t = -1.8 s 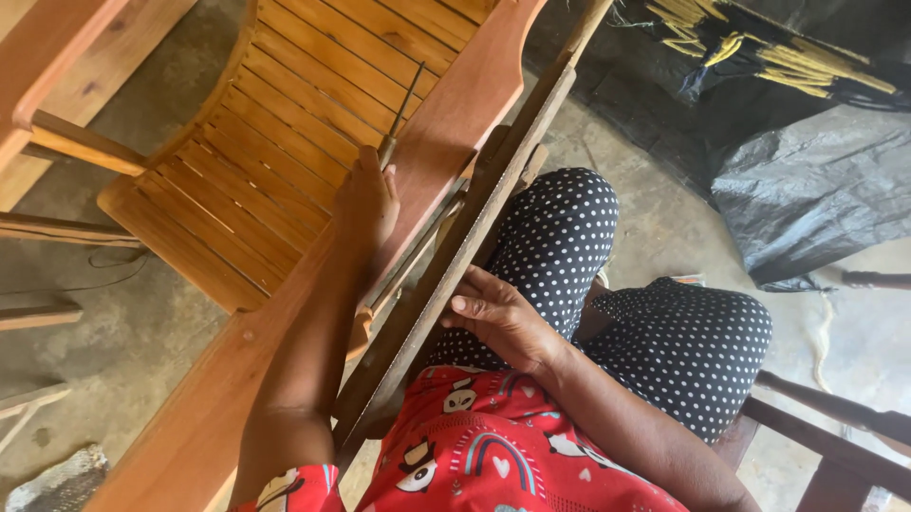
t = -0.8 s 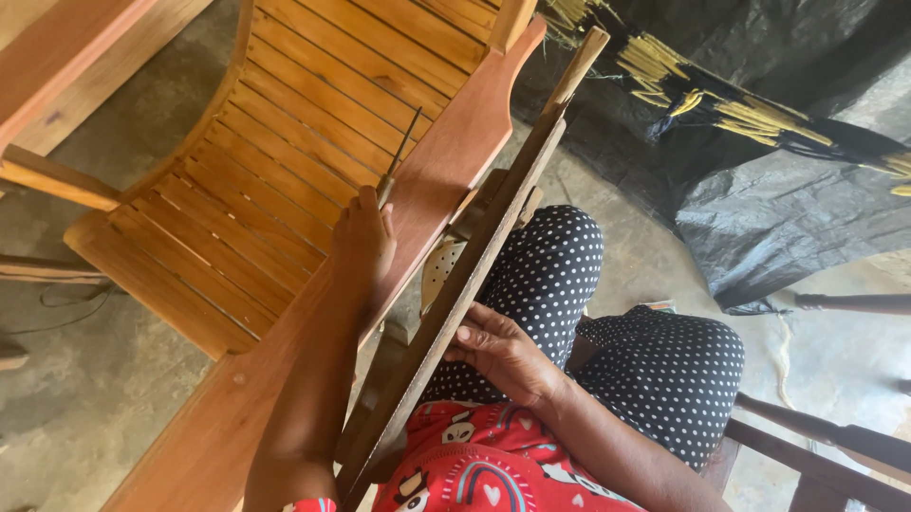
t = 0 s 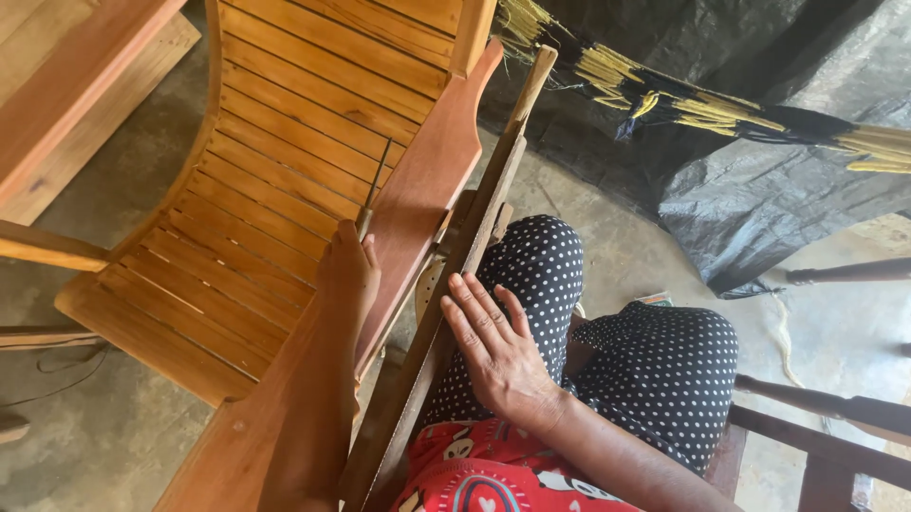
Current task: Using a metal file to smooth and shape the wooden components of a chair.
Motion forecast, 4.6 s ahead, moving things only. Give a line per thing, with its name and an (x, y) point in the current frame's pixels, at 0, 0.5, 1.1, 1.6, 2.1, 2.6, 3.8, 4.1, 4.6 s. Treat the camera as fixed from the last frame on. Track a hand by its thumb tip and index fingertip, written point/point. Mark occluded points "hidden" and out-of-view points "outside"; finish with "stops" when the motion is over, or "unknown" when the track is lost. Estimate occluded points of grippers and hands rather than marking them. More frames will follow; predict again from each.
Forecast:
metal file with wooden handle: (372, 193) (372, 193) (383, 205) (424, 251) (429, 267) hidden hidden hidden hidden
wooden saw vise with clamped handsaw: (453, 282) (456, 277) (453, 287) (440, 298) (452, 298) (420, 309) (424, 304) stops
left hand: (371, 237)/(355, 232) (372, 238)/(354, 229) (376, 250)/(362, 247) (407, 303)/(419, 297) (410, 318)/(420, 313) (397, 305)/(411, 319) (411, 289)/(419, 285) (403, 285)/(410, 275) (404, 288)/(400, 277)
right hand: (477, 346)/(449, 295) (482, 356)/(446, 299) (484, 345)/(476, 314) (469, 388)/(455, 356) (447, 380)/(428, 341) (538, 362)/(515, 327) (597, 298)/(583, 282) (606, 303)/(593, 290) (601, 305)/(587, 292)

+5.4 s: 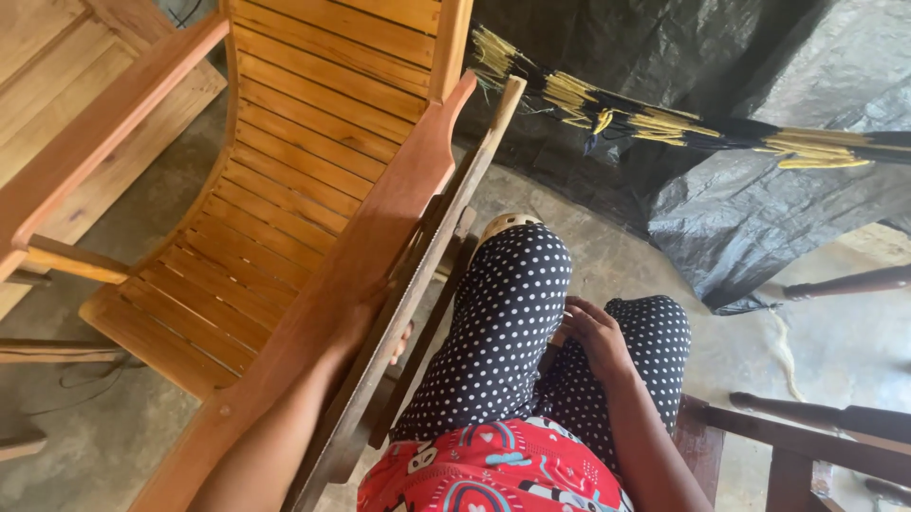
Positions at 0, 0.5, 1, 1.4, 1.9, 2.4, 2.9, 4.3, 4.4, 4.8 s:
wooden saw vise with clamped handsaw: (407, 302) (383, 290) (388, 300) (401, 307) (404, 315) (409, 325) (411, 314) (432, 271) stops
left hand: (387, 284)/(408, 306) (365, 285)/(388, 322) (340, 317)/(365, 345) (372, 290)/(395, 316) (387, 281)/(410, 303) (336, 303)/(358, 314) (372, 285)/(388, 294) (366, 296)/(373, 261) stops
right hand: (577, 309)/(564, 300) (581, 310)/(569, 301) (577, 314)/(565, 304) (588, 320)/(575, 311) (582, 322)/(570, 313) (576, 328)/(561, 320) (588, 333)/(574, 323) (477, 228)/(471, 223) (475, 233)/(471, 227) (476, 242)/(473, 238)

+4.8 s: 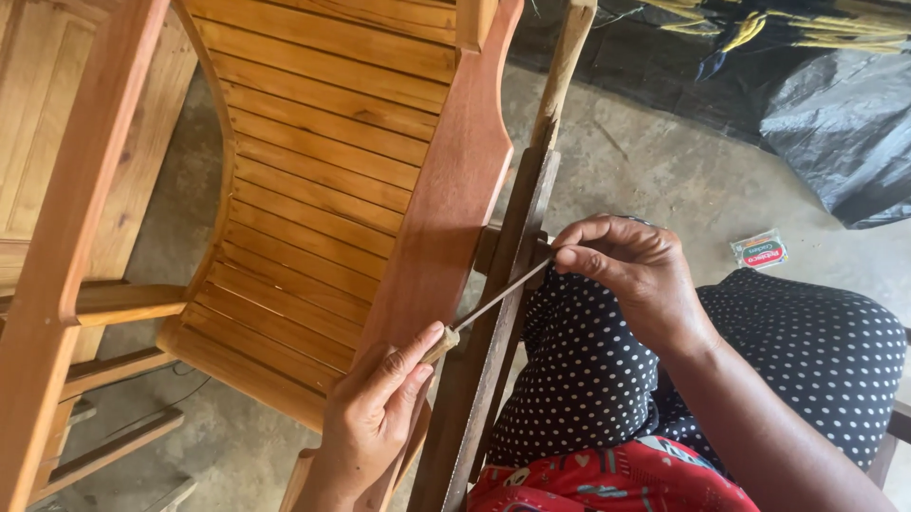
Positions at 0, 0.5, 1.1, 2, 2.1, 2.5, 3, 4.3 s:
metal file with wooden handle: (483, 309) (483, 312) (480, 322) (482, 322) (482, 322) (483, 315) (483, 306) (505, 304)
left hand: (427, 363)/(430, 323) (428, 366)/(433, 324) (418, 380)/(427, 339) (428, 391)/(434, 350) (429, 387)/(433, 347) (428, 377)/(436, 334) (428, 367)/(436, 326) (416, 402)/(453, 342)
right hand: (567, 256)/(561, 248) (563, 260)/(561, 259) (555, 273)/(553, 271) (555, 270)/(554, 270) (553, 271)/(555, 271) (553, 261)/(551, 263) (562, 253)/(562, 253) (520, 97)/(533, 102)

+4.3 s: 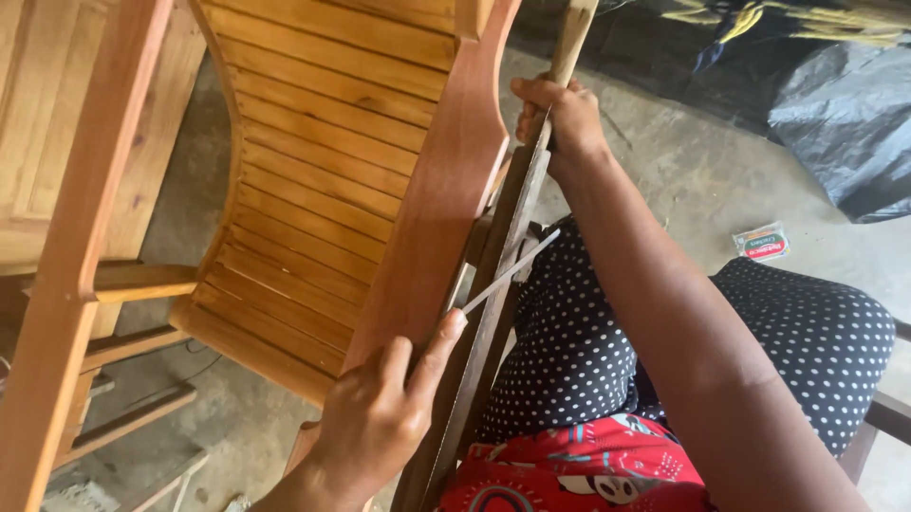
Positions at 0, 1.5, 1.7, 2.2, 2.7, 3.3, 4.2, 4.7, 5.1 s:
metal file with wooden handle: (492, 286) (447, 333) (458, 329) (453, 325) (452, 330) (365, 353) (472, 297) (478, 297) (458, 330)
left hand: (408, 375)/(442, 319) (370, 433)/(408, 366) (394, 419)/(414, 361) (371, 428)/(406, 364) (394, 420)/(412, 362) (312, 438)/(318, 391) (414, 361)/(422, 323) (425, 362)/(429, 321) (389, 425)/(419, 372)

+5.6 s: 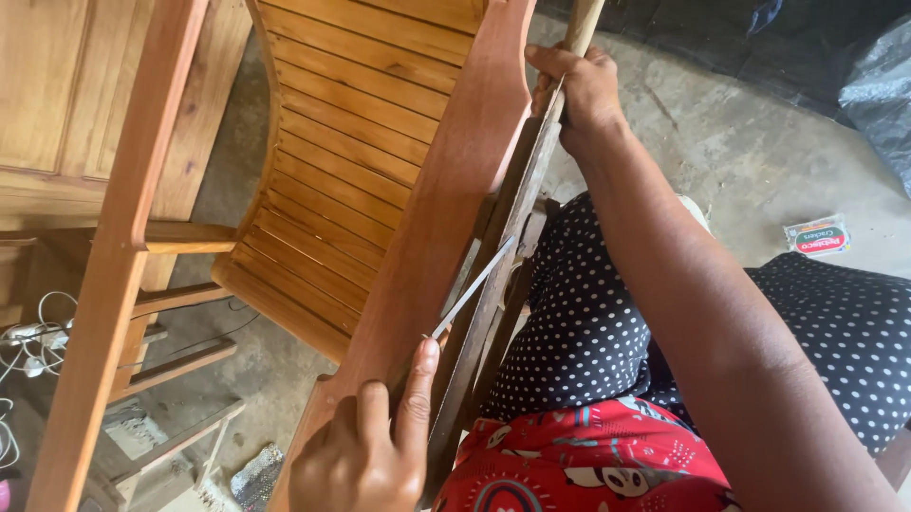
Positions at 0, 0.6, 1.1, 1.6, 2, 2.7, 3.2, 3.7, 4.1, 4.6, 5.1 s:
metal file with wooden handle: (460, 303) (464, 302) (471, 288) (509, 254) (510, 251) (505, 250) (495, 261) (483, 280) (485, 272) (341, 263) (369, 211)
wooden saw vise with clamped handsaw: (500, 263) (496, 267) (494, 269) (497, 274) (492, 277) (492, 272) (495, 279) (498, 279) (496, 278) (494, 271) (460, 276)
left hand: (384, 409)/(424, 339) (407, 399)/(429, 340) (423, 392)/(431, 330) (435, 349)/(471, 289) (437, 343)/(472, 288) (423, 339)/(460, 297) (418, 353)/(453, 299) (415, 370)/(448, 320) (416, 368)/(444, 310) (352, 311)/(339, 304) (384, 254)/(377, 263)
right hand: (533, 47)/(549, 56) (533, 49)/(546, 53) (534, 49)/(552, 59) (534, 49)/(547, 62) (531, 53)/(546, 66) (532, 51)/(547, 60) (530, 49)/(550, 53) (536, 49)/(549, 59) (537, 46)/(552, 55) (567, 37)/(566, 33) (522, 212)/(489, 189)

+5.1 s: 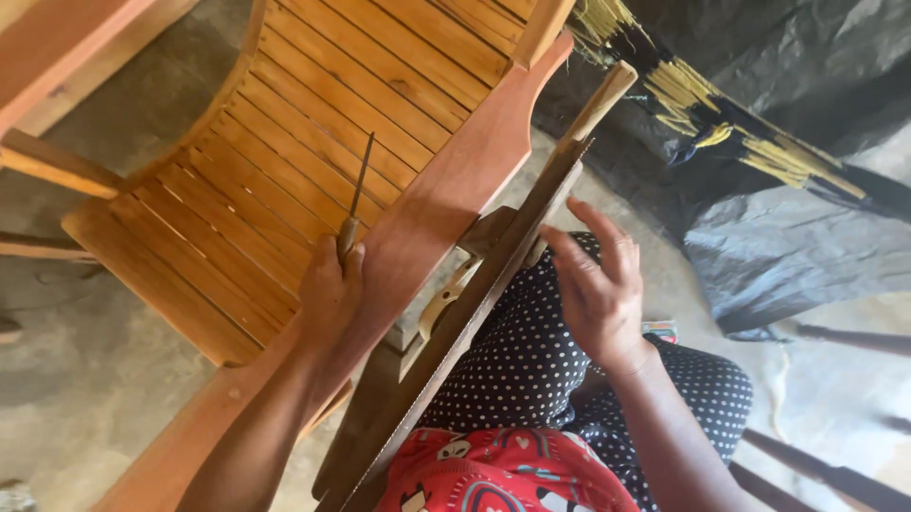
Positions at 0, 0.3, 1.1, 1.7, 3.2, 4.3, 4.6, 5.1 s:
metal file with wooden handle: (356, 198) (357, 212) (368, 220) (372, 216) (375, 195) (387, 196) (386, 196) (432, 234)
wooden saw vise with clamped handsaw: (477, 293) (464, 310) (468, 320) (469, 312) (504, 292) stops
left hand: (358, 246)/(343, 252) (356, 251)/(340, 253) (367, 260)/(349, 260) (368, 260)/(350, 259) (372, 241)/(353, 239) (380, 243)/(359, 237) (379, 244)/(359, 239) (400, 290)/(393, 254)
right hand: (557, 254)/(547, 226) (521, 263)/(511, 236) (584, 241)/(566, 216) (525, 320)/(519, 270) (605, 329)/(589, 279) (550, 340)/(549, 320) (508, 350)/(509, 329) (499, 367)/(500, 346)

